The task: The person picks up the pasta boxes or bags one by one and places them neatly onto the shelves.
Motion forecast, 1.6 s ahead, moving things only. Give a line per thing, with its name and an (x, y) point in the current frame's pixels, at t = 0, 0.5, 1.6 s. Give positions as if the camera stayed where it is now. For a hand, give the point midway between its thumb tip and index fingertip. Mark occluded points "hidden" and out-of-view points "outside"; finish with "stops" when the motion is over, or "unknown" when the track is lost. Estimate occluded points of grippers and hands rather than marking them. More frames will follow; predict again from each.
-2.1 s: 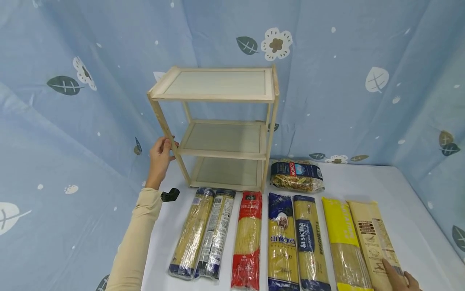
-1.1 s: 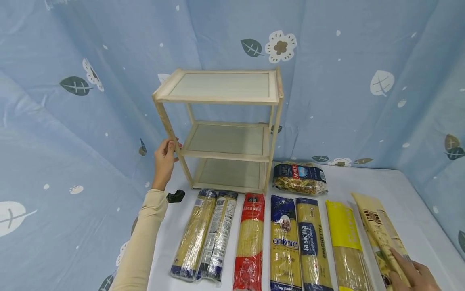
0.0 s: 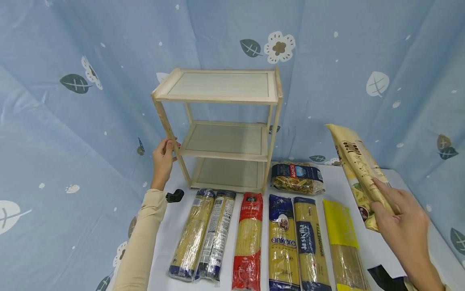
cream pasta bag: (362, 175) (350, 146) (299, 79)
right hand: (380, 190) (371, 159) (318, 81)

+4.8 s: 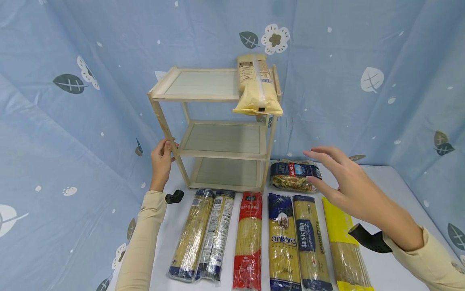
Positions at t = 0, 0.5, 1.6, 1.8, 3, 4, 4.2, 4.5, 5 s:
bright yellow spaghetti bag: (345, 244) (345, 244) (345, 244) (345, 244) (342, 242) (351, 208) (349, 202) (343, 190) (337, 166)
right hand: (305, 167) (317, 186) (335, 229) (336, 233) (339, 259) (356, 226) (354, 219) (349, 207) (346, 182)

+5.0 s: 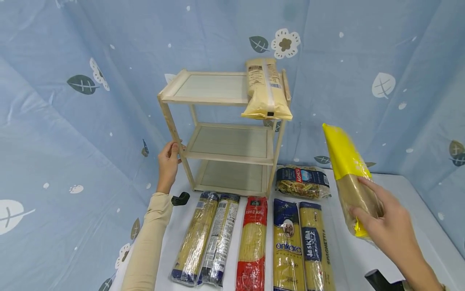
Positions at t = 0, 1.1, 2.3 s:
bright yellow spaghetti bag: (352, 177) (341, 130) (282, 69)
right hand: (357, 192) (346, 143) (285, 69)

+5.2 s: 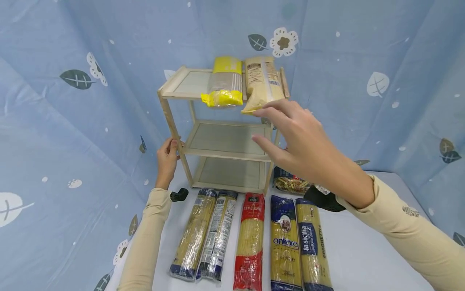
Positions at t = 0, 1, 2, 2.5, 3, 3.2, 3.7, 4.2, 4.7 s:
navy La Sicilia spaghetti bag: (312, 244) (312, 244) (312, 244) (312, 244) (315, 245) (314, 245) (320, 237) (334, 217) (338, 186)
right hand: (252, 126) (316, 185) (317, 223) (315, 241) (308, 244) (309, 245) (317, 239) (332, 211) (336, 180)

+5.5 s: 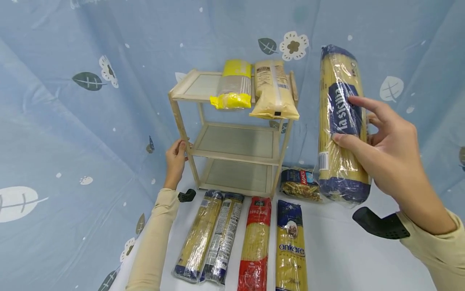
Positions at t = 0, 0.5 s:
navy La Sicilia spaghetti bag: (343, 121) (308, 99)
right hand: (342, 117) (306, 89)

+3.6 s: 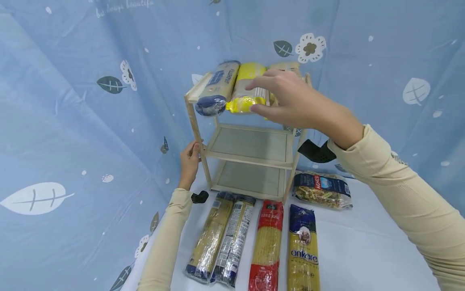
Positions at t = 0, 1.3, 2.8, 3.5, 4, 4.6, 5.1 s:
Agnesi tricolor pasta bag: (322, 190) (322, 190) (318, 189) (319, 192) (323, 196) (337, 207) (348, 215)
right hand: (247, 97) (324, 140) (319, 190) (319, 193) (324, 192) (339, 203) (352, 210)

